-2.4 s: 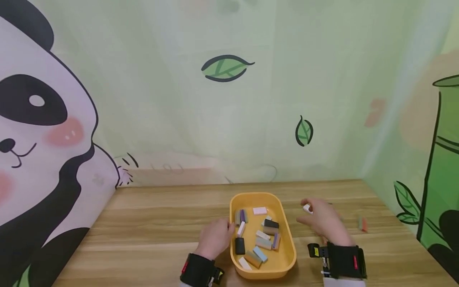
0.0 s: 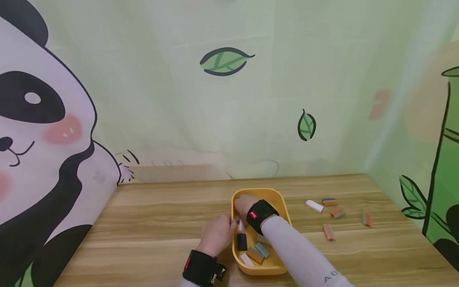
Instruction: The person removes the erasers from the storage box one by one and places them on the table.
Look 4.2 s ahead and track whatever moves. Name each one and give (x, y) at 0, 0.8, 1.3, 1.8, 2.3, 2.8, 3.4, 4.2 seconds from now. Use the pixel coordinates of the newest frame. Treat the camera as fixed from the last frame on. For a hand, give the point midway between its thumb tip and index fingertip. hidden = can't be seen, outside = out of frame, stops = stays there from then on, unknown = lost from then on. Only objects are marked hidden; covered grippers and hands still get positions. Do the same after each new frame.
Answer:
purple and green eraser: hidden hidden (280, 195) (351, 240) (365, 244) stops
right hand: (239, 210) (242, 211) (271, 194) (334, 232) (346, 237) unknown

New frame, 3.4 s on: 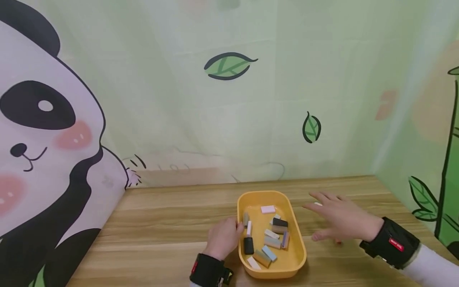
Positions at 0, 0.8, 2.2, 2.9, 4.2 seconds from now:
right hand: (297, 215) (260, 208) (261, 206) (261, 207) (300, 169)

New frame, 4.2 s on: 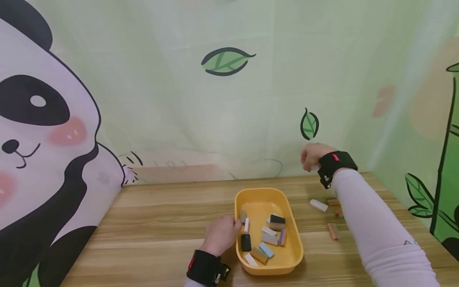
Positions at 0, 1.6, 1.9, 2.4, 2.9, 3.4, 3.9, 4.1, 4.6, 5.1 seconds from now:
grey-green eraser: (243, 216) (243, 216) (243, 216) (243, 216) (243, 216) hidden hidden hidden hidden (304, 194)
right hand: (297, 166) (337, 184) (321, 166) (273, 173) (241, 198) (239, 211) (243, 213) (242, 214) (255, 200) (295, 194)

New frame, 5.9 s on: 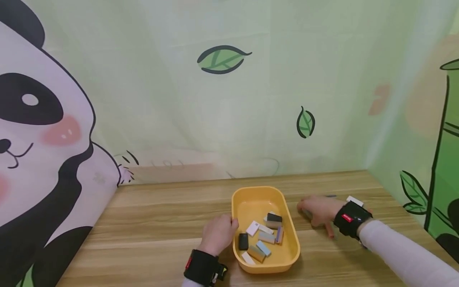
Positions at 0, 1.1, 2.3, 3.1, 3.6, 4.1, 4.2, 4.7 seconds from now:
white square eraser: (252, 228) (252, 228) hidden (261, 214) (301, 213) (326, 242) (328, 244) (326, 248)
right hand: (298, 213) (256, 202) (244, 226) (257, 216) (290, 215) (314, 239) (315, 241) (314, 246)

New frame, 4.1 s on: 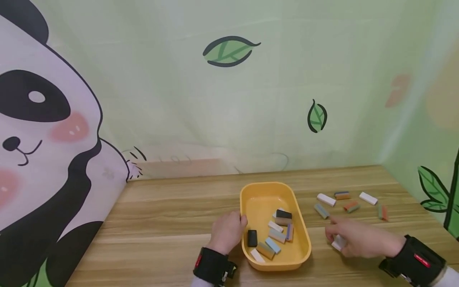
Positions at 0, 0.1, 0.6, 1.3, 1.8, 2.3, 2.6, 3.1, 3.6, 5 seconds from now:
black square eraser: (252, 238) (252, 238) (252, 238) (252, 238) (252, 238) (252, 242) (250, 240) (251, 242) (260, 235) (362, 227)
right hand: (325, 238) (326, 240) (325, 245) (312, 229) (266, 216) (252, 236) (249, 235) (251, 234) (255, 228) (341, 222)

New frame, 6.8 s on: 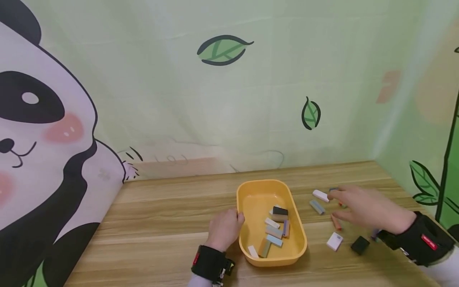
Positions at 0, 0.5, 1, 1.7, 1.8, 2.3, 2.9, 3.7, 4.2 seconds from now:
brown and grey eraser: (280, 218) (280, 218) hidden hidden hidden hidden (279, 229) (289, 181) (315, 179)
right hand: (317, 203) (283, 197) (270, 211) (267, 212) (267, 212) (270, 216) (274, 226) (283, 183) (307, 176)

